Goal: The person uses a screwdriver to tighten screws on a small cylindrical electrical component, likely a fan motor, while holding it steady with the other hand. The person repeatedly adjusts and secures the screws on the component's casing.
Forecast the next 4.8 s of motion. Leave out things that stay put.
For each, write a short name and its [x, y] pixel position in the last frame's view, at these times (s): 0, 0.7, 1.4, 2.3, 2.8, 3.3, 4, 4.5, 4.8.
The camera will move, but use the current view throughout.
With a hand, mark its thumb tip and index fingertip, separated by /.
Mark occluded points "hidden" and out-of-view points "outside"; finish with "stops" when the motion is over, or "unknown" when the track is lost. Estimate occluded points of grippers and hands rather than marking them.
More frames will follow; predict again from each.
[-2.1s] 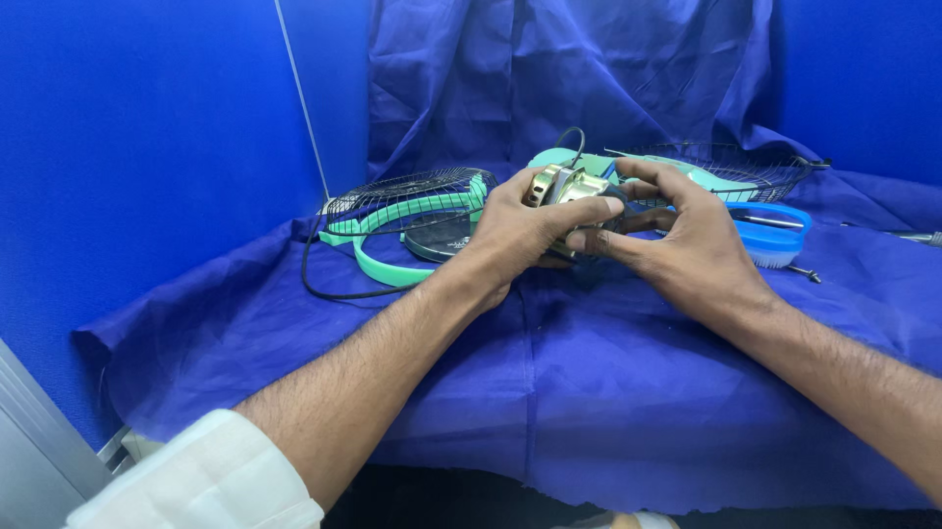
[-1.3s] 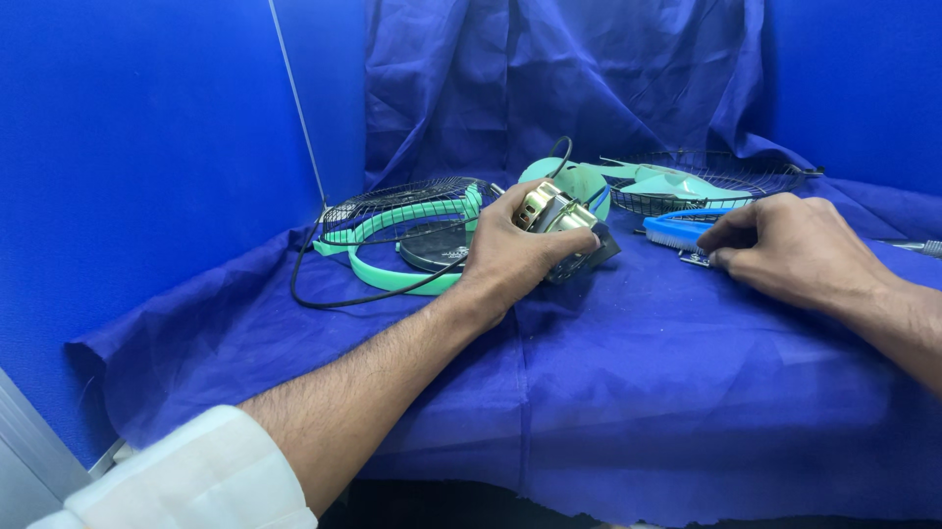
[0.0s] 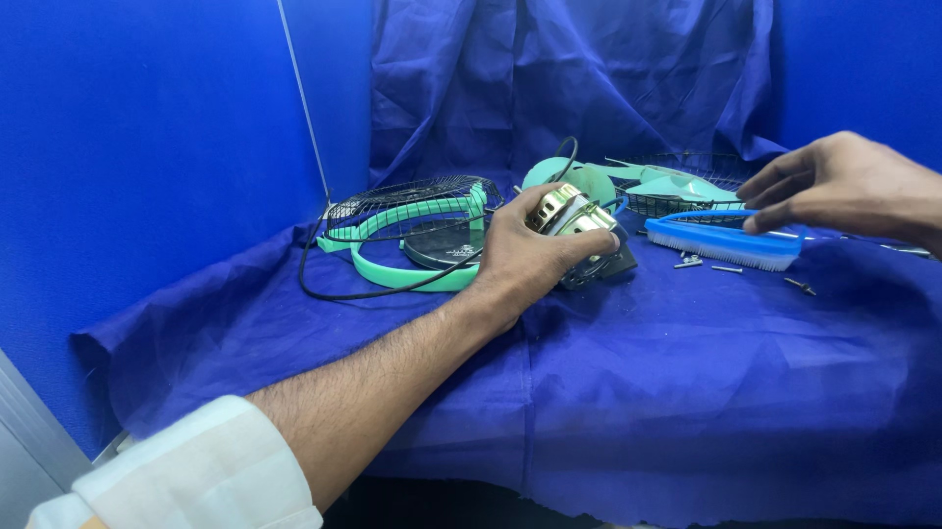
brass-coloured cylindrical fan motor: [577, 229] [578, 232] [581, 233] [588, 238] [588, 236] [590, 239] [588, 237] [593, 244] [594, 244]
blue scrub brush: [724, 241] [715, 216] [712, 223] [684, 219] stops
long silver screw: [687, 264] [687, 264] [687, 264] [685, 264] [643, 226] [695, 225] [672, 204] [632, 184] [636, 181]
left hand: [609, 247]/[569, 194] [612, 251]/[574, 198] [615, 254]/[577, 198] [622, 251]/[571, 219] [619, 255]/[570, 188] [624, 239]/[576, 186] [623, 227]/[581, 186] [618, 217]/[613, 198] [613, 208]/[608, 199]
right hand: [759, 232]/[759, 199] [760, 213]/[763, 188] [749, 227]/[749, 198] [697, 261]/[699, 258] [666, 231]/[662, 218] [697, 237]/[705, 233] [670, 220]/[674, 215] [631, 194]/[631, 188] [632, 192]/[627, 186]

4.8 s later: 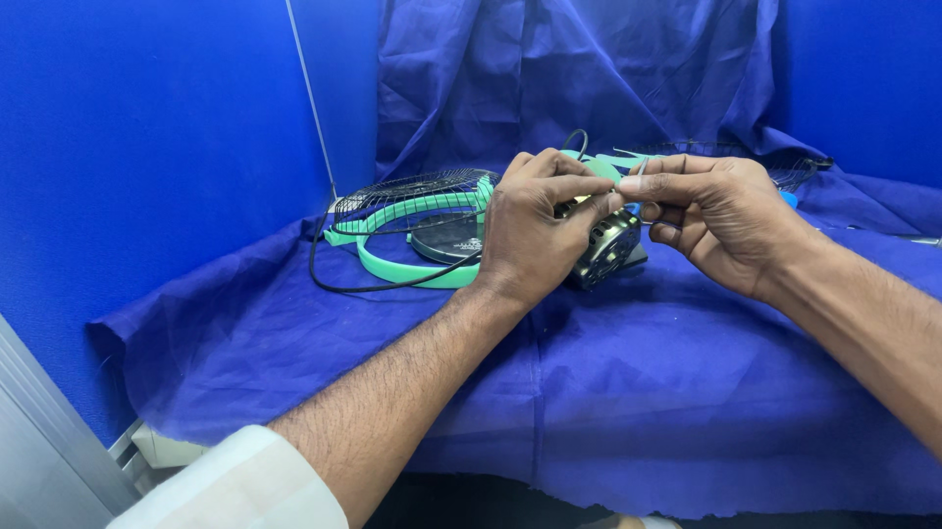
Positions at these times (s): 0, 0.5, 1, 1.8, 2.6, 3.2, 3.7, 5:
long silver screw: [642, 170] [643, 210] [635, 218] [632, 217] [630, 215] [630, 215] [634, 213] [624, 212]
left hand: [616, 199]/[611, 190] [582, 187]/[582, 186] [600, 187]/[601, 196] [588, 192]/[592, 196] [597, 219]/[595, 189] [605, 218]/[597, 193] stops
right hand: [635, 183]/[630, 178] [647, 224]/[653, 213] [641, 226]/[643, 220] [643, 225]/[644, 221] [645, 223]/[645, 217] [645, 221]/[645, 213] [654, 221]/[649, 198] [638, 224]/[636, 217]

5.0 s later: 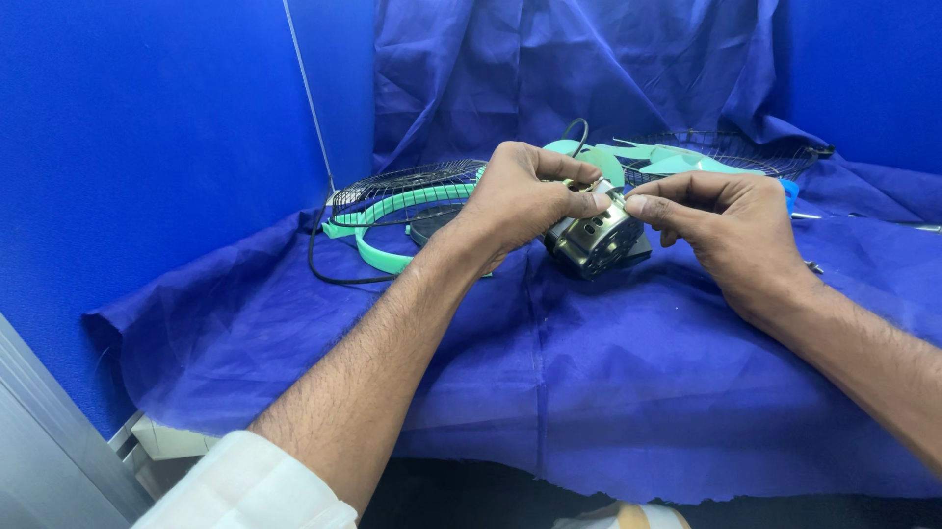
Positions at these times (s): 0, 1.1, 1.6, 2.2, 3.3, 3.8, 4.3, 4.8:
brass-coloured cylindrical fan motor: [595, 228] [595, 226] [589, 223] [588, 221] [586, 221] [589, 221] [601, 213] [592, 208]
black-handled screwdriver: [930, 225] [930, 225] [930, 225] [930, 225] [930, 225] [930, 225] [930, 225] [853, 221]
left hand: [603, 204]/[597, 177] [609, 202]/[598, 172] [597, 168]/[596, 172] [585, 172]/[586, 173] [592, 175]/[595, 175] [591, 177]/[597, 177] [628, 223]/[589, 172] [622, 227]/[585, 173]
right hand: [637, 211]/[635, 204] [634, 198]/[646, 201] [633, 194]/[633, 203] [636, 187]/[633, 188] [629, 188]/[629, 191] [638, 182]/[631, 191] [684, 193]/[673, 185] [863, 210]/[851, 188]

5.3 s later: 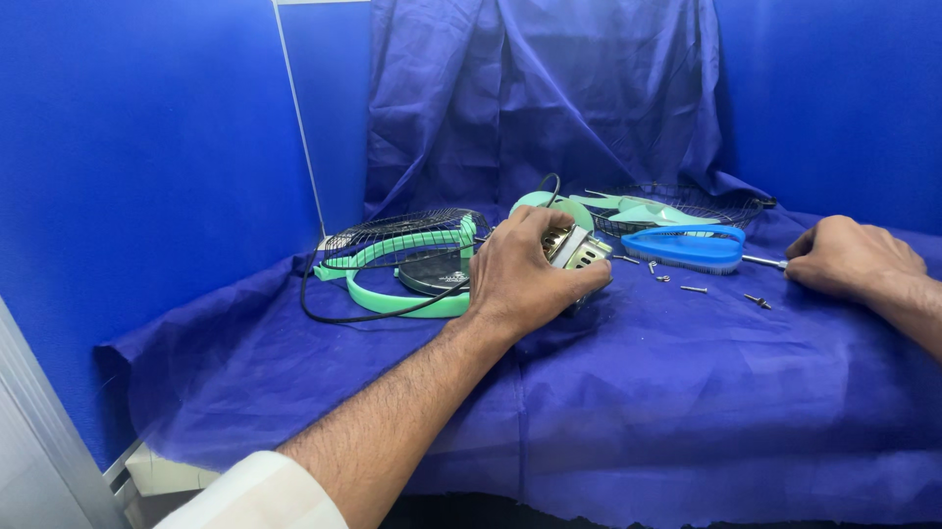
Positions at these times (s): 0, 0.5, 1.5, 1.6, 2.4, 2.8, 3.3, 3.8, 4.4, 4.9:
brass-coloured cylindrical fan motor: [574, 256] [575, 259] [552, 250] stops
black-handled screwdriver: [795, 267] [796, 251] [672, 264] [670, 272] [665, 275] [665, 273] [665, 273] [663, 275] [651, 270] [651, 272]
left hand: [599, 271]/[565, 222] [600, 275]/[565, 226] [581, 252]/[536, 216] [579, 256]/[535, 220] [581, 262]/[540, 223] [579, 263]/[541, 222] [581, 262]/[540, 221] [581, 263]/[541, 220] [568, 252]/[524, 219] [570, 254]/[528, 216]
right hand: [801, 272]/[794, 254] [805, 263]/[798, 244] [670, 280]/[652, 250] [669, 287]/[650, 256] [659, 287]/[644, 262] [661, 287]/[646, 261] [668, 287]/[649, 260] [662, 284]/[649, 264] [654, 271]/[631, 256] [654, 278]/[632, 254]

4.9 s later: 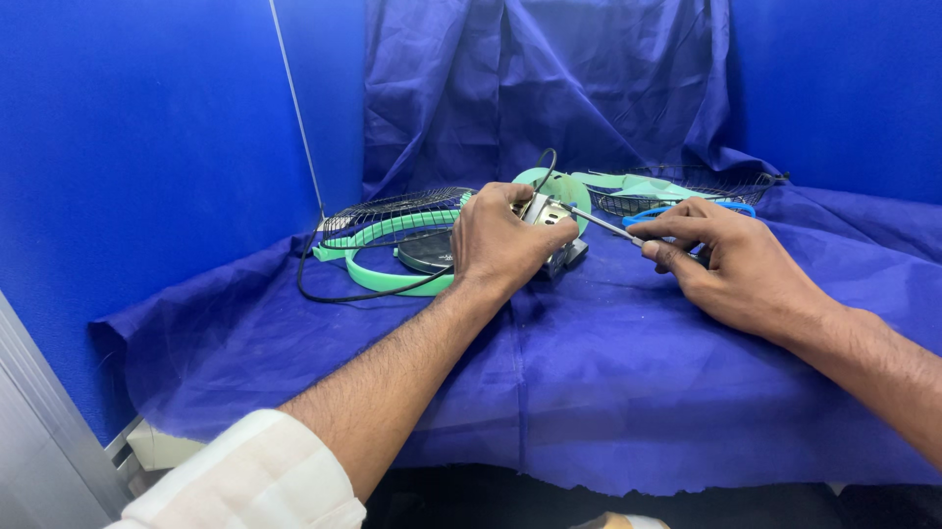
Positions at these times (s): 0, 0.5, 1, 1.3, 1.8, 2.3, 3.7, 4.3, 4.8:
right hand: [648, 252]/[628, 228] [654, 257]/[638, 232] [656, 257]/[654, 236] [662, 268]/[667, 245] [653, 264]/[667, 245] [656, 264]/[671, 255] [664, 256]/[671, 251] [657, 266]/[668, 243] [662, 270]/[676, 247]

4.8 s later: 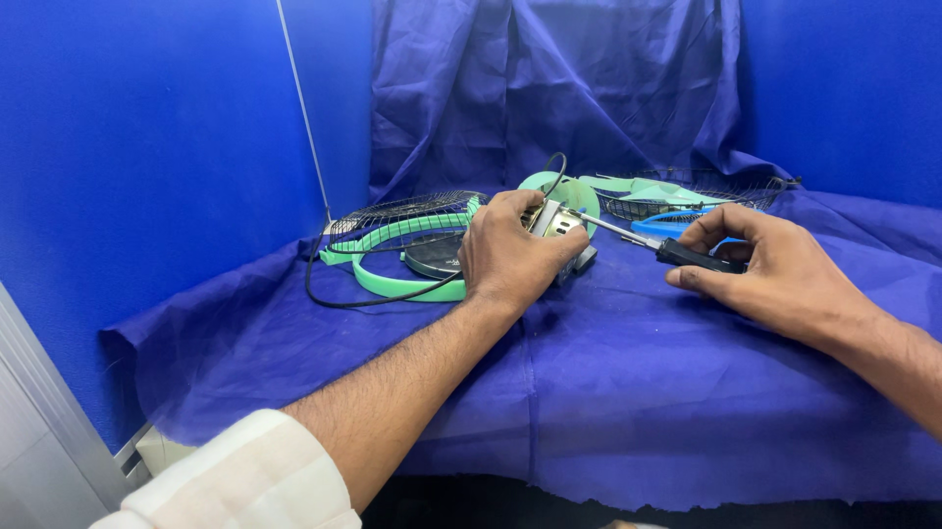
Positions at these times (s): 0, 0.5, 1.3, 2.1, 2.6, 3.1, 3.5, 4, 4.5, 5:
left hand: [580, 236]/[539, 199] [578, 235]/[539, 200] [580, 237]/[539, 199] [581, 233]/[545, 196] [583, 233]/[547, 194] [585, 239]/[551, 194] [585, 236]/[555, 196] [588, 239]/[546, 196] [586, 241]/[560, 202] [587, 240]/[561, 203]
right hand: [671, 277]/[685, 254] [668, 272]/[680, 257] [670, 276]/[679, 253] [664, 269]/[676, 252] [673, 270]/[686, 254] [671, 273]/[691, 255] [682, 268]/[691, 253] [681, 271]/[693, 258] [687, 275]/[699, 261] [690, 272]/[705, 259]

